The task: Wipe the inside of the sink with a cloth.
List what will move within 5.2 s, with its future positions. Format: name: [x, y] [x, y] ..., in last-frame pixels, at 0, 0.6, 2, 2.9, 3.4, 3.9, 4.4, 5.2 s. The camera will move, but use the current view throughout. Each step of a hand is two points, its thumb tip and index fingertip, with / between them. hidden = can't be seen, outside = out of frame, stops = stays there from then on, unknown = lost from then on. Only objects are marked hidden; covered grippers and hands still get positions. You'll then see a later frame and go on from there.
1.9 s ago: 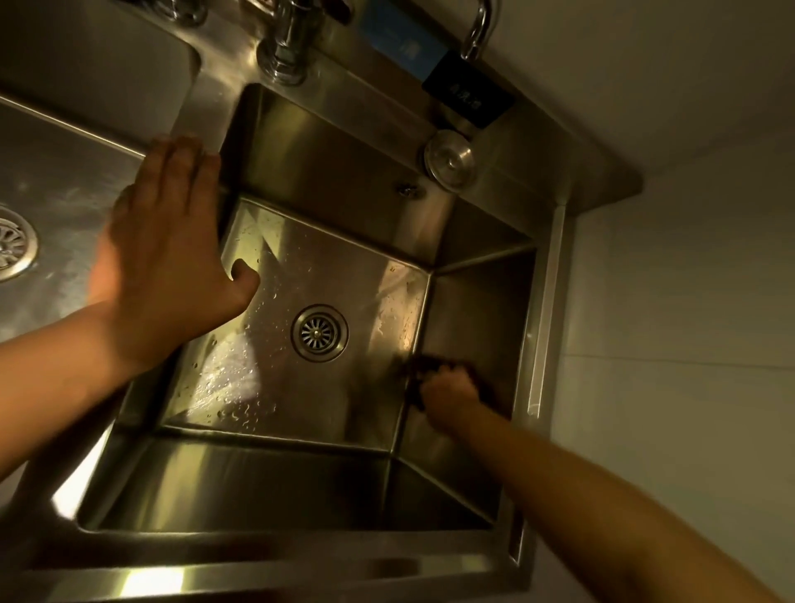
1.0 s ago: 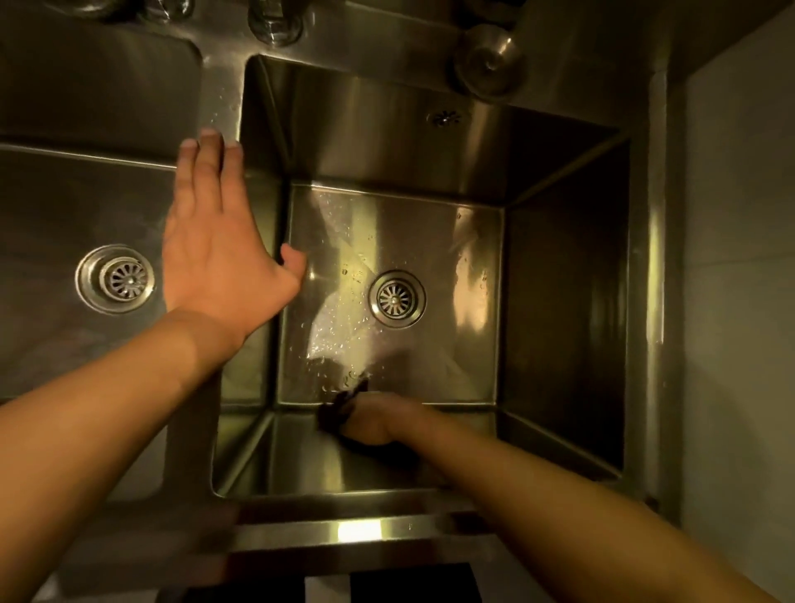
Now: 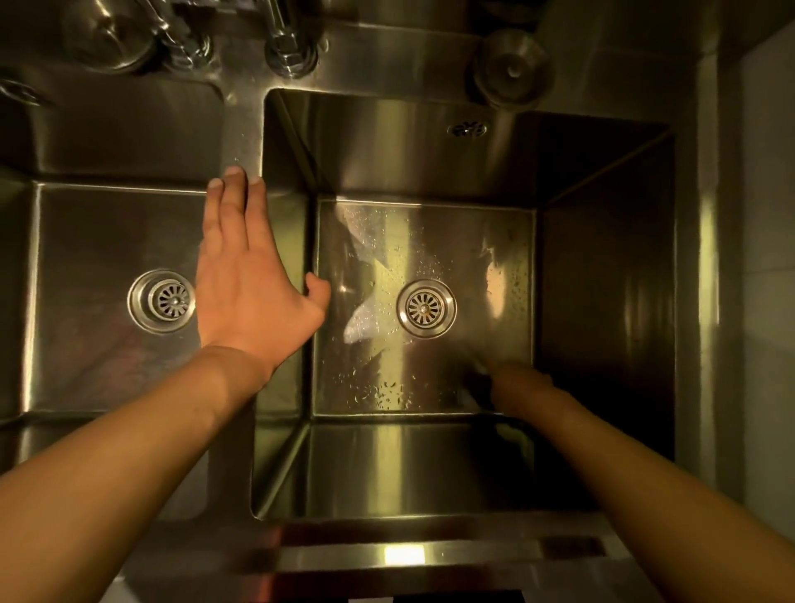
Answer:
dark maroon cloth: [503, 385] [447, 234] [426, 371] [441, 260] [346, 296] [367, 275] [359, 281] [494, 293]
right hand: [490, 395]/[488, 383] [438, 253]/[448, 213] [456, 381]/[421, 363] [416, 255]/[442, 219] [336, 309]/[329, 285] [357, 330]/[344, 318] [345, 322]/[328, 277] [477, 322]/[489, 286]

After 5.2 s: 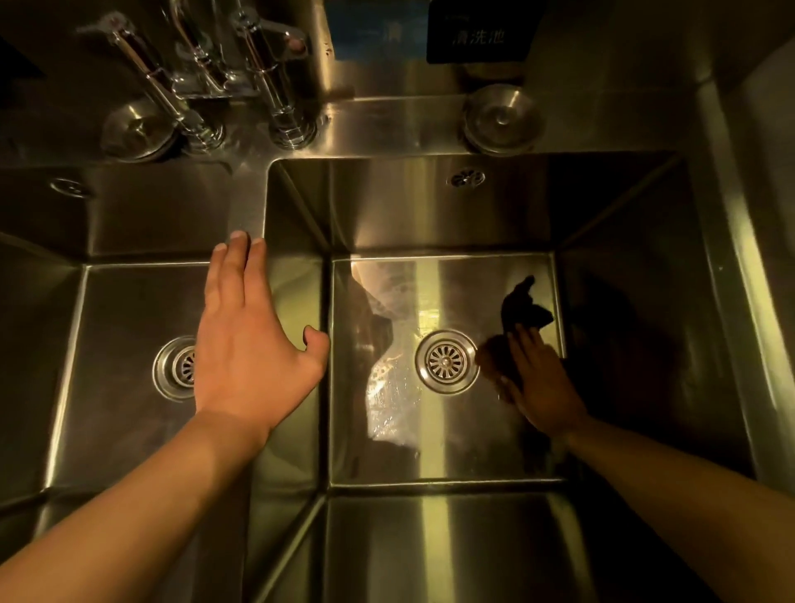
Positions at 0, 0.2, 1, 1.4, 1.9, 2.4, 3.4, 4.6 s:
dark maroon cloth: [519, 342] [490, 417] [427, 296] [503, 382] [379, 399] [372, 289] [369, 387] [400, 437]
right hand: [504, 374]/[512, 334] [492, 444]/[469, 409] [417, 321]/[419, 281] [490, 420]/[492, 371] [374, 418]/[357, 397] [349, 308]/[343, 261] [349, 407]/[332, 373] [395, 461]/[365, 453]

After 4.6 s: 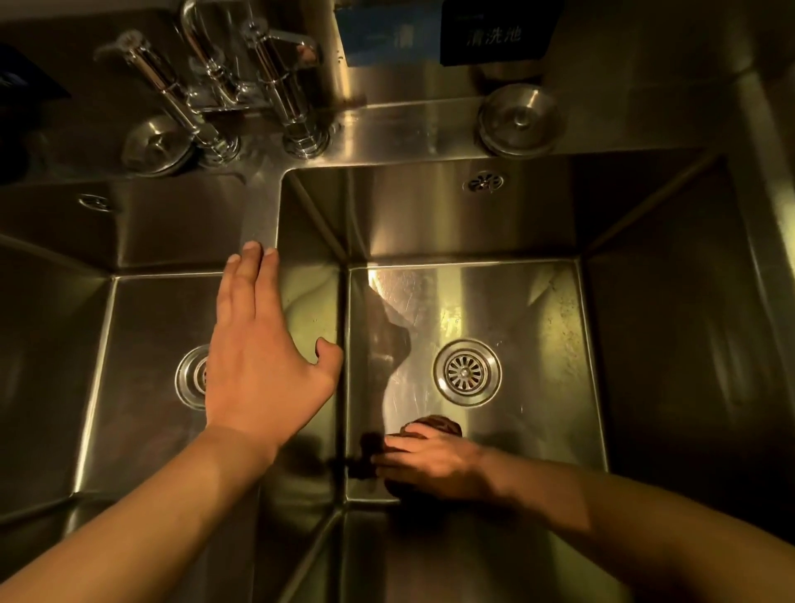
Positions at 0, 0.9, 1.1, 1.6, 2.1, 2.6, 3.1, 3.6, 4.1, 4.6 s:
dark maroon cloth: [417, 450] [507, 435] [430, 457] [443, 295] [482, 441] [427, 304] [514, 419] [391, 353] [547, 338] [486, 485]
right hand: [412, 475]/[382, 466] [495, 462]/[468, 423] [442, 486]/[396, 477] [431, 301]/[429, 266] [484, 469]/[439, 438] [420, 318]/[412, 280] [503, 446]/[482, 404] [387, 370]/[361, 344] [544, 361]/[548, 319] [482, 493]/[487, 480]

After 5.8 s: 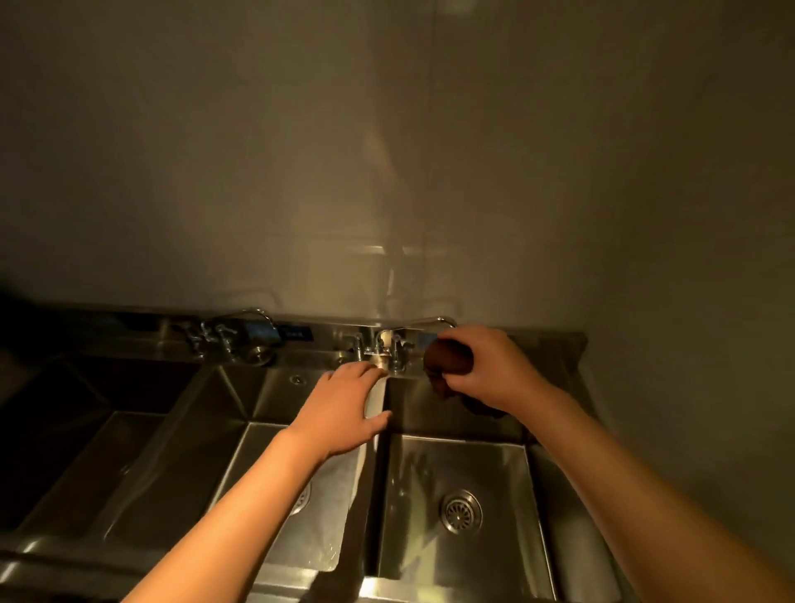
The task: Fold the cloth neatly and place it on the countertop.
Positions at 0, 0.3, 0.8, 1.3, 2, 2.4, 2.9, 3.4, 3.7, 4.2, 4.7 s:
dark maroon cloth: [452, 367] [359, 372] [153, 482] outside outside outside outside outside outside outside outside
left hand: [393, 412]/[387, 367] [345, 434]/[322, 368] [175, 527]/[125, 439] outside outside outside outside outside outside outside outside
right hand: [446, 382]/[435, 343] [363, 391]/[339, 345] [151, 509]/[109, 454] outside outside outside outside outside outside outside outside

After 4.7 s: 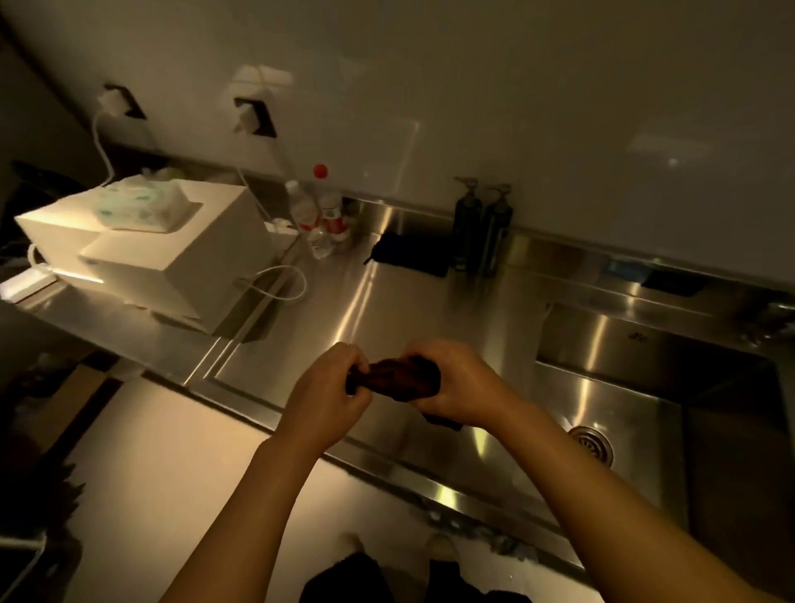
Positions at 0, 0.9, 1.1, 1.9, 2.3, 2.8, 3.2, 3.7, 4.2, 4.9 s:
dark maroon cloth: [402, 379] [393, 407] [398, 414] [410, 408] [413, 397] [413, 391] [409, 380] [439, 328] [446, 332] [435, 361]
left hand: [368, 390]/[370, 376] [351, 391]/[363, 389] [370, 390]/[381, 374] [406, 372]/[415, 372] [404, 375]/[409, 372] [392, 386]/[393, 377] [371, 359]/[375, 354] [396, 276]/[406, 267] [428, 378]/[438, 373] [389, 389]/[400, 383]
right hand: [408, 401]/[400, 366] [415, 410]/[426, 388] [420, 404]/[431, 403] [441, 391]/[444, 387] [441, 378]/[445, 378] [455, 379]/[460, 373] [484, 372]/[482, 361] [505, 314]/[520, 308] [469, 377]/[467, 369] [474, 411]/[470, 411]

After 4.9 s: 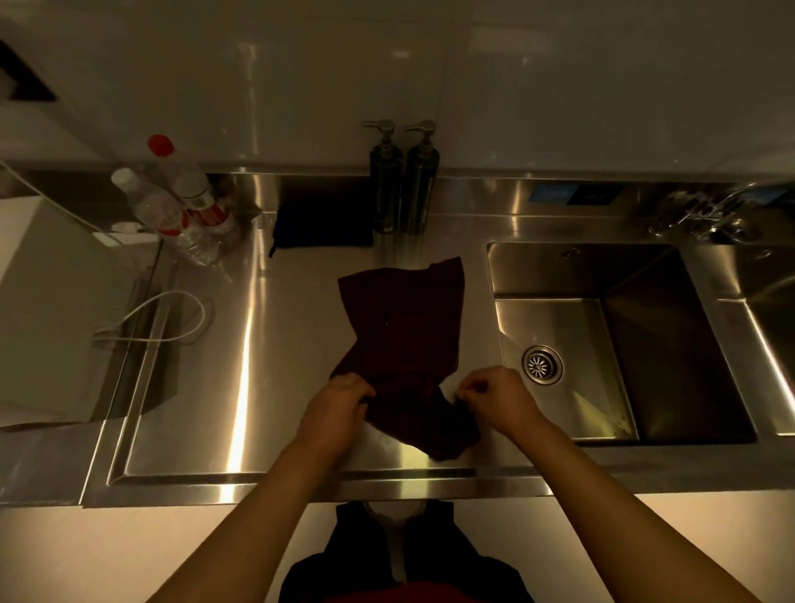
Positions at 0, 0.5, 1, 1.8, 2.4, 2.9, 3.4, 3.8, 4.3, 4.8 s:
dark maroon cloth: [405, 354] [405, 353] [425, 358] [421, 357] [415, 347] [413, 341] [418, 341] [416, 351] [412, 357] [419, 364]
left hand: [364, 406]/[374, 393] [397, 438]/[403, 436] [357, 455]/[369, 450] [399, 351]/[386, 316] [363, 324]/[363, 278] [380, 352]/[386, 322] [393, 470]/[395, 448] [395, 491]/[400, 474] [359, 477]/[375, 475] [393, 483]/[399, 457]
right hand: [465, 395]/[461, 396] [456, 374]/[450, 374] [502, 361]/[502, 351] [456, 320]/[450, 294] [454, 279]/[459, 253] [446, 332]/[447, 299] [439, 455]/[431, 435] [436, 480]/[433, 475] [406, 458]/[386, 428] [499, 471]/[498, 446]

